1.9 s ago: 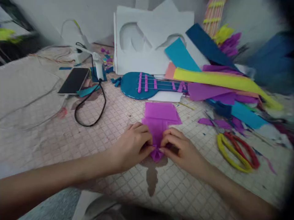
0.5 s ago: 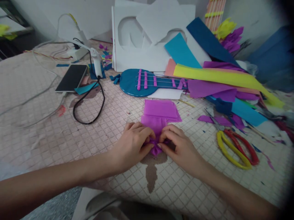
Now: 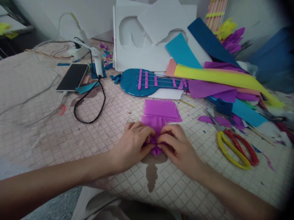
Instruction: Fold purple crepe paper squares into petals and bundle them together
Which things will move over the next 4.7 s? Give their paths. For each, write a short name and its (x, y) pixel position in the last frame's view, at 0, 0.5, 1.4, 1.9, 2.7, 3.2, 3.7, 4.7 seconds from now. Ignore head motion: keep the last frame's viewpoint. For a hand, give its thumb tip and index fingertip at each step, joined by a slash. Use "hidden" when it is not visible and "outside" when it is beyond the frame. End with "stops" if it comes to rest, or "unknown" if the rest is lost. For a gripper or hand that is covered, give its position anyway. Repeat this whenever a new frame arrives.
left hand: (151, 144)/(153, 140) (153, 143)/(154, 138) (142, 161)/(151, 147) (148, 172)/(156, 155) (137, 167)/(144, 143) (147, 167)/(158, 161) (151, 166)/(160, 153) (147, 171)/(162, 161)

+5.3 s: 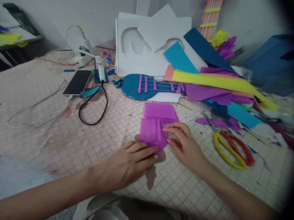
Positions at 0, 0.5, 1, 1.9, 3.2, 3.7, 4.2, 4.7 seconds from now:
left hand: (147, 170)/(160, 161) (146, 171)/(158, 159) (143, 189)/(157, 159) (147, 168)/(159, 160) (141, 152)/(151, 144) (158, 168)/(162, 155) (152, 170)/(160, 159) (139, 130)/(145, 123)
right hand: (172, 139)/(164, 131) (164, 150)/(160, 143) (171, 140)/(166, 133) (166, 151)/(159, 149) (166, 151)/(160, 152) (164, 152)/(159, 151) (174, 154)/(166, 142) (174, 136)/(169, 130)

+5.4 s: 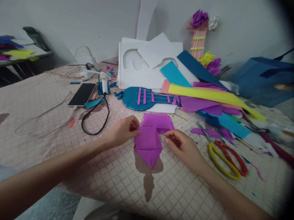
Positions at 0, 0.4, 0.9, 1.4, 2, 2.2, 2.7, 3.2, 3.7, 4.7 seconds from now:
purple crepe paper square: (148, 144) (142, 151) (146, 159) (152, 170) (159, 167) (158, 166) (156, 162) stops
left hand: (138, 131)/(138, 129) (130, 145)/(133, 146) (137, 185)/(147, 164) (146, 161)/(150, 163) (148, 174)/(153, 176) (146, 173)/(155, 175) (149, 170)/(152, 175) (153, 168)/(155, 171) (153, 167)/(155, 166) (152, 166)/(157, 159)
right hand: (167, 140)/(165, 138) (155, 165)/(152, 164) (149, 171)/(148, 175) (165, 180)/(160, 184) (179, 181)/(170, 184) (176, 186)/(167, 188) (165, 174)/(163, 178) (163, 171)/(161, 171) (163, 169)/(161, 170) (162, 171)/(155, 172)

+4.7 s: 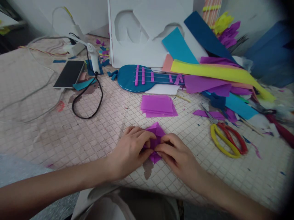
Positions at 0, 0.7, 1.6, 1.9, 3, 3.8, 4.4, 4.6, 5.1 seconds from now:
left hand: (151, 148)/(156, 141) (138, 165)/(149, 157) (142, 186)/(153, 165) (142, 189)/(152, 161) (146, 188)/(155, 167) (149, 191)/(157, 167) (143, 186)/(156, 171) (142, 185)/(156, 171) (143, 188)/(156, 169)
right hand: (161, 153)/(154, 153) (162, 152)/(153, 153) (162, 153)/(153, 152) (162, 153)/(154, 153) (162, 153)/(154, 152) (161, 153)/(154, 152) (163, 150)/(156, 145) (169, 149)/(161, 142) (170, 172)/(159, 161)

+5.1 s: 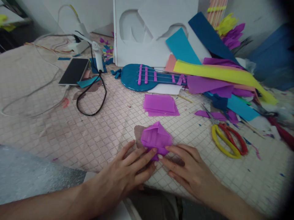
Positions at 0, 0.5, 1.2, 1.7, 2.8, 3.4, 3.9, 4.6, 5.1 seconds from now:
purple crepe paper square: (156, 140) (156, 140) (157, 136) (156, 141) (147, 137) (147, 134) stops
left hand: (144, 184)/(157, 167) (147, 186)/(157, 167) (161, 164)/(165, 157) (145, 148)/(148, 152) (135, 146)/(140, 146) (136, 143)/(138, 145) (135, 143)/(138, 143) (136, 137)/(135, 143) (138, 139)/(135, 143)
right hand: (171, 170)/(161, 159) (180, 159)/(170, 155) (170, 153)/(164, 153) (177, 145)/(169, 140) (164, 148)/(158, 148) (160, 149)/(155, 146) (159, 144)/(156, 146) (160, 141)/(159, 145) (157, 141)/(158, 144)

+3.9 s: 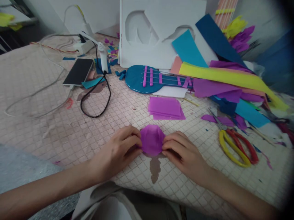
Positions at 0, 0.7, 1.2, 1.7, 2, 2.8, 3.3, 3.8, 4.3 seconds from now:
left hand: (141, 148)/(143, 148) (141, 142)/(141, 147) (143, 144)/(141, 147) (142, 144)/(139, 148) (140, 142)/(144, 143) (145, 144)/(145, 143) (139, 142)/(145, 145) (139, 132)/(144, 129) (164, 135)/(161, 132)
right hand: (165, 150)/(162, 152) (166, 146)/(165, 150) (163, 146)/(164, 150) (164, 146)/(164, 150) (165, 146)/(162, 147) (161, 145)/(159, 146) (167, 146)/(160, 145) (175, 134)/(171, 132) (178, 127)/(173, 127)

